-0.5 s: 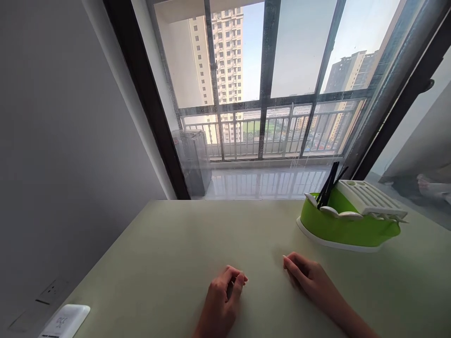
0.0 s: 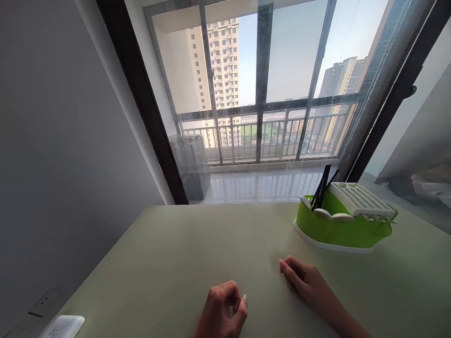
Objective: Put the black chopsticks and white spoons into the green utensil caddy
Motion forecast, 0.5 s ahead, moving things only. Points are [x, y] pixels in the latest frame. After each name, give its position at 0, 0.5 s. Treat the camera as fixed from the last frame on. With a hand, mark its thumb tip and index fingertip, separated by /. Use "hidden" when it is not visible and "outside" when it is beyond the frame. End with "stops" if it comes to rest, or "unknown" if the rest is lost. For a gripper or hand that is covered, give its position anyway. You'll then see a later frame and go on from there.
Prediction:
left hand: [245, 296]/[231, 313] [244, 318]/[229, 323]

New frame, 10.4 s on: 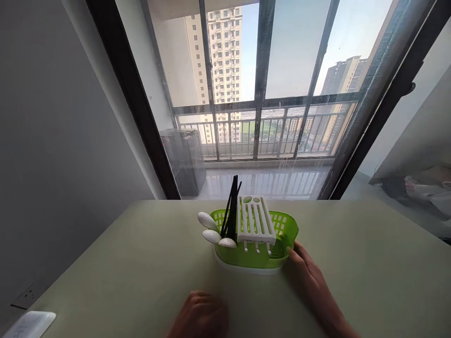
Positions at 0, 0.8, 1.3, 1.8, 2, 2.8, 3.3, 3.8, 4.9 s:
bundle of black chopsticks: [231, 208] [228, 207] [228, 207] [223, 205] [209, 190] [129, 283] [108, 317] [103, 327] [138, 278]
left hand: [218, 314]/outside [240, 190]/[229, 184] [245, 188]/[237, 194] [228, 175]/[223, 184] [199, 160]/[199, 167] [146, 227]/[146, 230] [144, 265]/[134, 270] [144, 283]/[131, 285] [154, 257]/[148, 246]

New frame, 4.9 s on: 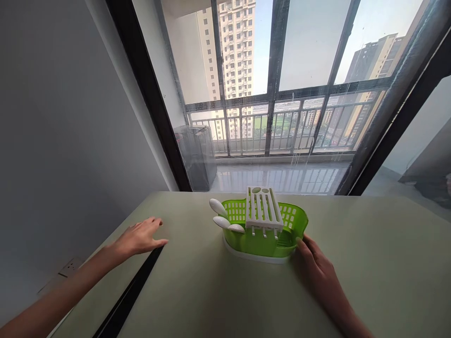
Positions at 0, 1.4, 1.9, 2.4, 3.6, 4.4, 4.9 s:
bunch of white spoons: [223, 221] [223, 221] [235, 228] [215, 197] [163, 282] [158, 292] [156, 293]
left hand: [169, 239]/[164, 229] [248, 243]/[246, 217] [247, 234]/[240, 226] [217, 182]/[211, 186] [189, 252]/[169, 256] [189, 260]/[172, 264] [189, 260]/[177, 258]

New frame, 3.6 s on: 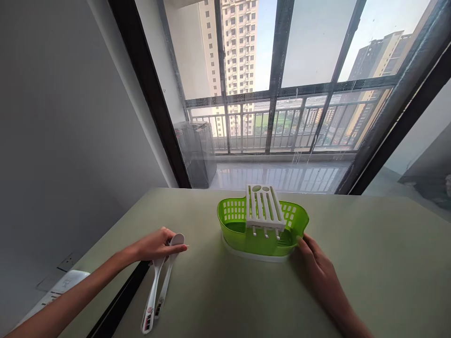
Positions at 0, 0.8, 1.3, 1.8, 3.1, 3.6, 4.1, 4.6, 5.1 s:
bunch of white spoons: [161, 279] [155, 288] [154, 290] [165, 272] stops
left hand: [188, 249]/[168, 253] [187, 257]/[170, 260] [187, 257]/[176, 254] [259, 229]/[255, 202] [216, 240]/[223, 223] [252, 282]/[253, 292] [255, 293]/[258, 302] [255, 294]/[263, 305] [255, 295]/[264, 306]
right hand: [300, 239]/[293, 230] [299, 239]/[292, 229] [299, 239]/[292, 229] [299, 237]/[292, 227] [294, 247]/[290, 242] [293, 264]/[298, 278] [293, 269]/[296, 284] [293, 270]/[295, 285] [291, 267]/[293, 282]

